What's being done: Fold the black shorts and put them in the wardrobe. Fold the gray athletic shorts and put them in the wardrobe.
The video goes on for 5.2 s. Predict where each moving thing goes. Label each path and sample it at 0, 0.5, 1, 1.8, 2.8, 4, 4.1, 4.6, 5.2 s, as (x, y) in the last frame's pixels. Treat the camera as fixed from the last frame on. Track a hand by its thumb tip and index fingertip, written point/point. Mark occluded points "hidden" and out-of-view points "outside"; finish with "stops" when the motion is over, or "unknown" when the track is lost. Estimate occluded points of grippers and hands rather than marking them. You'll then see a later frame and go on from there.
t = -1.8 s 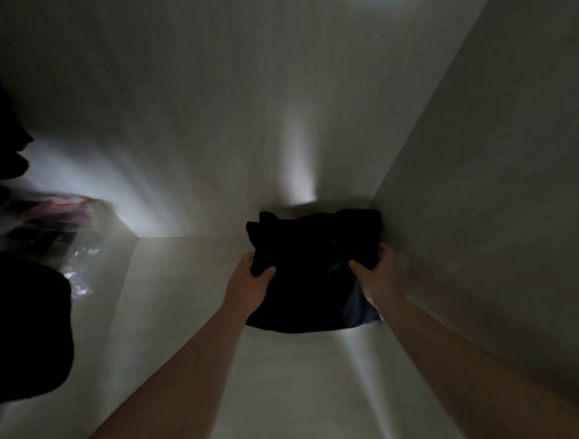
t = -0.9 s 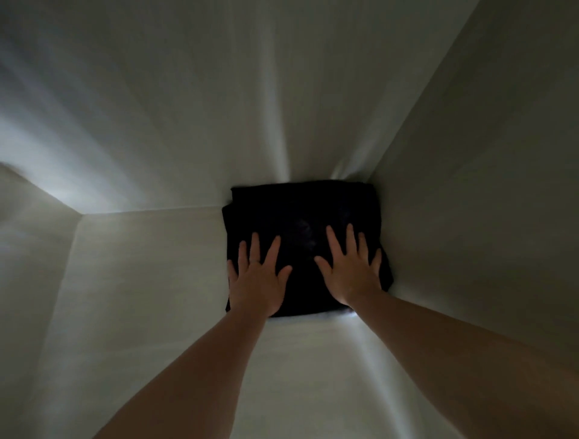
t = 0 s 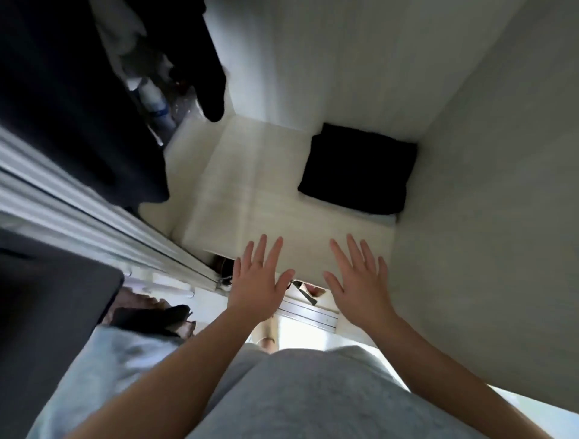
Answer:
left hand: (290, 268)/(277, 237) (259, 398)/(226, 367) outside unknown
right hand: (327, 269)/(334, 238) (287, 375)/(272, 329) outside unknown

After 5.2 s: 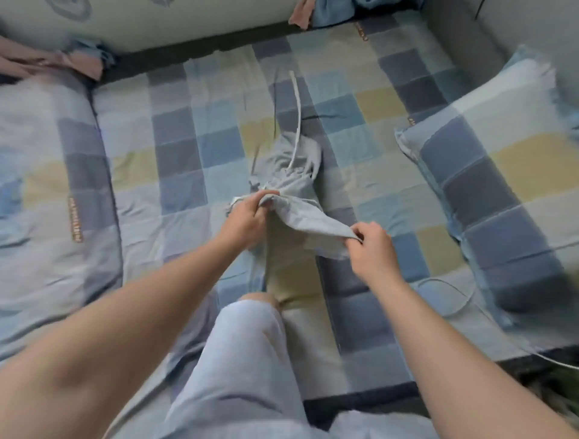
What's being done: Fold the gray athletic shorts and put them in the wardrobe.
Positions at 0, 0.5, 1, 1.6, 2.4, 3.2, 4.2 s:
gray athletic shorts: (291, 195) outside outside outside outside (260, 426) outside
left hand: (265, 202)/(279, 194) (203, 301)/(220, 325) unknown
right hand: (351, 238)/(347, 239) (446, 388)/(467, 425) unknown

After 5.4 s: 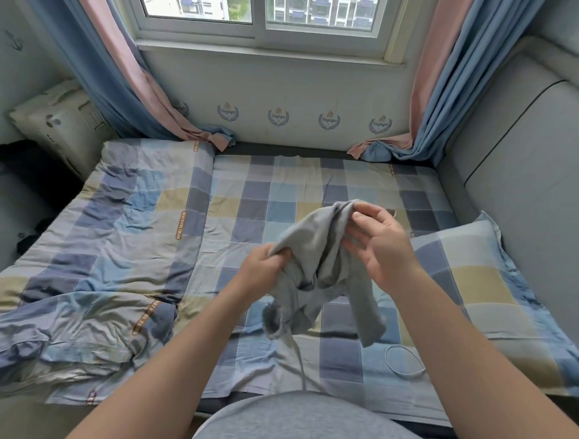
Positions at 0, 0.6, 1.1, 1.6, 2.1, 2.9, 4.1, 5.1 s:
gray athletic shorts: (318, 267) (262, 298) (311, 272) (298, 279) (271, 291) (277, 308) (280, 274) (290, 276)
left hand: (291, 252)/(288, 262) (283, 214)/(301, 233) (297, 291)/(299, 285) (291, 237)/(291, 243) (230, 231)/(249, 229) (166, 307)/(174, 303) (188, 236)/(192, 247) (298, 251)/(288, 237)
right hand: (353, 215)/(350, 207) (283, 258)/(281, 245) (332, 214)/(319, 212) (336, 266)/(352, 263) (319, 251)/(315, 252) (386, 282)/(384, 274) (370, 230)/(375, 238) (316, 226)/(302, 230)

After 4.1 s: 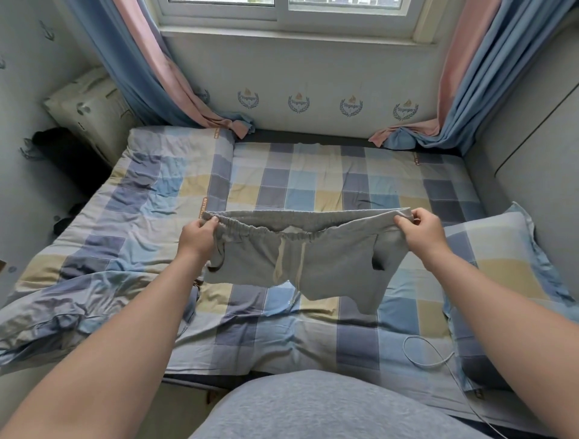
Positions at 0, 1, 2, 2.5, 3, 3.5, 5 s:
gray athletic shorts: (303, 258) (315, 258) (301, 259) (285, 239) (270, 321) (265, 341) (269, 343)
left hand: (214, 219)/(217, 230) (324, 235)/(313, 221) (270, 223)/(274, 207) (250, 236)/(251, 229) (233, 387)/(238, 382) (235, 414)/(241, 409) (251, 330)/(246, 334)
right hand: (396, 216)/(401, 225) (343, 209)/(329, 212) (325, 214)/(326, 203) (306, 242)/(312, 241) (282, 395)/(281, 390) (277, 410)/(283, 407) (283, 332)/(287, 336)

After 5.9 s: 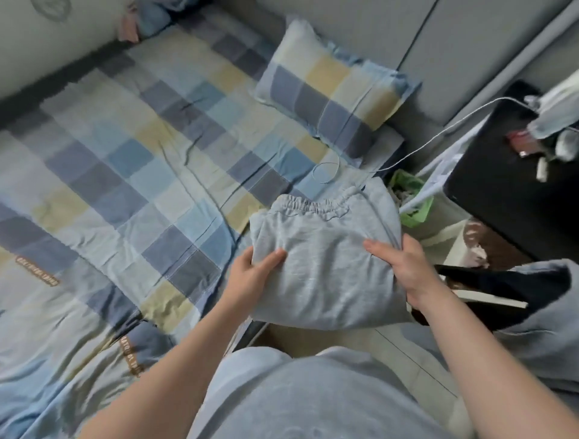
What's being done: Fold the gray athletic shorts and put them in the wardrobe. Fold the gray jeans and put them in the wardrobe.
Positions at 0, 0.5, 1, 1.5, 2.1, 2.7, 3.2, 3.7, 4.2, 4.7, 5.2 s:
gray athletic shorts: (326, 262) outside outside outside outside outside outside stops
left hand: (285, 249)/(279, 244) outside outside outside outside outside outside outside outside outside outside
right hand: (363, 244)/(363, 231) outside outside outside outside outside outside outside outside outside outside

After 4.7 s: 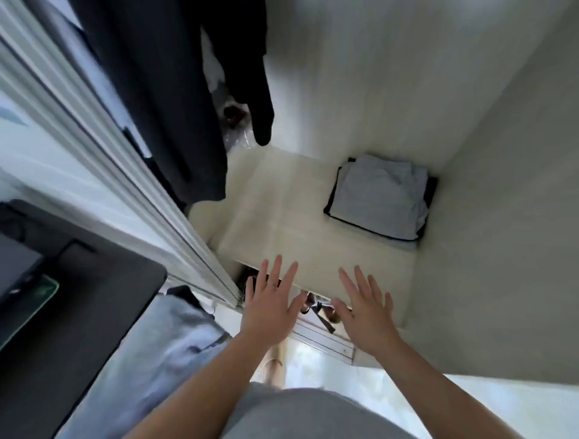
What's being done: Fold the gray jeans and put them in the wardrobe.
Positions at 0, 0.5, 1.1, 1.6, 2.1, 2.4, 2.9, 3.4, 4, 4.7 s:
gray jeans: (149, 367) (149, 367) (149, 367) outside outside outside outside hidden hidden hidden
left hand: (303, 291)/(293, 261) (220, 426)/(203, 382) outside outside outside outside unknown
right hand: (335, 296)/(340, 268) (253, 397)/(245, 351) outside outside outside outside outside unknown

